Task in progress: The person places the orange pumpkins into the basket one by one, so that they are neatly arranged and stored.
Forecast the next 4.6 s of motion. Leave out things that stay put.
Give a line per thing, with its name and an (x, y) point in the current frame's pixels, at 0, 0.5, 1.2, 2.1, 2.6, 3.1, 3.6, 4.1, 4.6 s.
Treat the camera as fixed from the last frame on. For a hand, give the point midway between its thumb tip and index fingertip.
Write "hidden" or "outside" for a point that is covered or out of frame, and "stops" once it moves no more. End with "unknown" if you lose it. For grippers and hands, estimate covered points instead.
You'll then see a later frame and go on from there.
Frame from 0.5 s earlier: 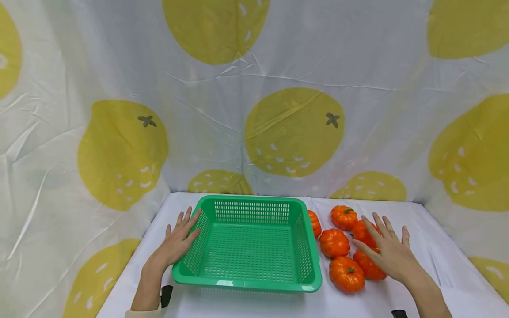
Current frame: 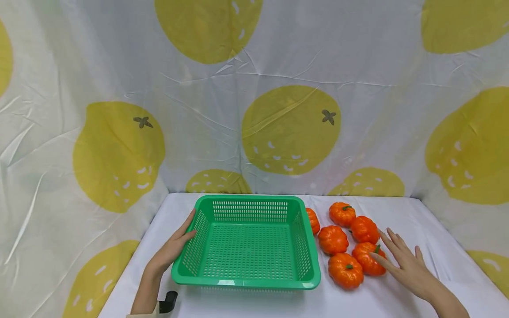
small orange pumpkin: (370, 259) (370, 258) (362, 237) (263, 203) (226, 216) (220, 225) stops
right hand: (383, 243) (381, 256) (369, 236) (268, 199) (231, 213) (225, 223) (224, 226) (225, 225) (227, 217)

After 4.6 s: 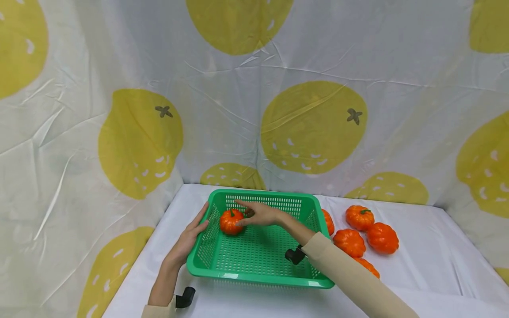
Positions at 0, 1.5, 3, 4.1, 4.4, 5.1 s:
small orange pumpkin: (383, 238) (383, 238) (384, 232) (340, 208) (330, 205) (322, 209)
right hand: (241, 212) (401, 238) (396, 233) (349, 208) (340, 205) (330, 206)

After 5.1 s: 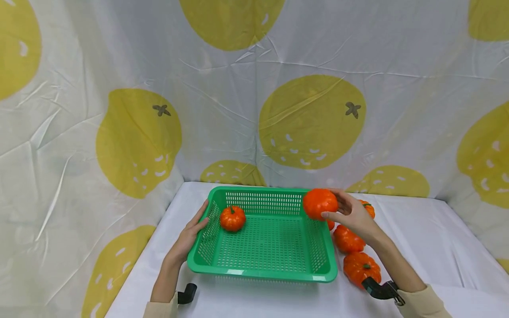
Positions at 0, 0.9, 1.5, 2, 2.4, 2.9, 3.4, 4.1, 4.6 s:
small orange pumpkin: (320, 204) (315, 207) (311, 209) (300, 207) (283, 202) (266, 197) (259, 205) (259, 217) (259, 221)
right hand: (329, 201) (324, 205) (315, 206) (306, 207) (287, 200) (269, 196) (263, 203) (264, 217) (267, 220)

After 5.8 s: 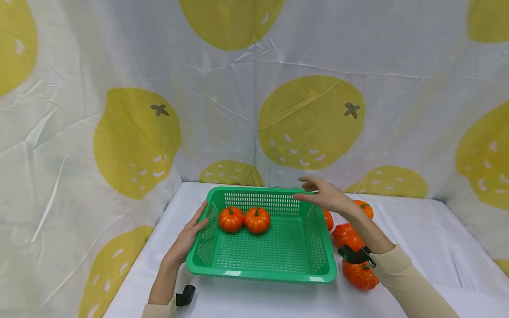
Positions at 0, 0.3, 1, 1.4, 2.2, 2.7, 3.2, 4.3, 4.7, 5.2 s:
small orange pumpkin: (361, 211) (361, 211) (361, 211) (360, 212) (365, 218) (363, 219) (365, 207) (299, 192) (278, 189) (270, 197)
right hand: (302, 188) (343, 193) (370, 210) (367, 211) (373, 216) (371, 217) (372, 205) (304, 187) (283, 185) (274, 194)

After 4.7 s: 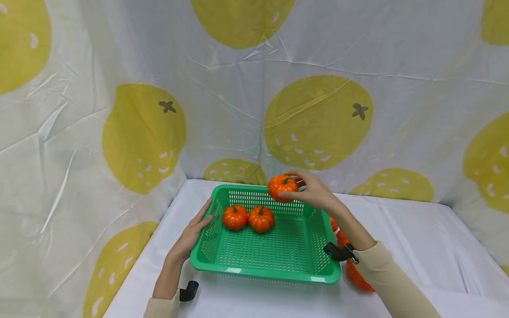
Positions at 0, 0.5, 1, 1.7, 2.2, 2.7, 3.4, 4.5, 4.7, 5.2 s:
small orange pumpkin: (283, 188) (275, 196) (284, 208) (288, 221) stops
small orange pumpkin: (344, 240) (344, 240) (344, 240) (344, 240) (344, 240) (344, 240) (344, 240) (356, 240) (365, 241) (367, 242)
right hand: (288, 185) (279, 193) (287, 205) (291, 219) (292, 220) (298, 200) (358, 228) (365, 238) (371, 239) (375, 242)

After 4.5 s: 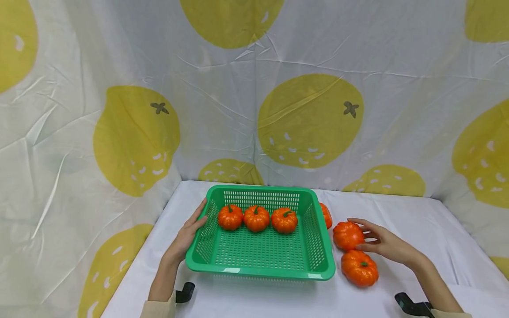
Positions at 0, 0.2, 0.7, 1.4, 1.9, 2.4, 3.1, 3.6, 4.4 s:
small orange pumpkin: (348, 236) (357, 236) (359, 237) (367, 239) (376, 243) (379, 240) (378, 241) (376, 243) (355, 212)
right hand: (358, 234) (365, 234) (369, 237) (374, 238) (383, 244) (382, 240) (383, 241) (381, 242) (358, 210)

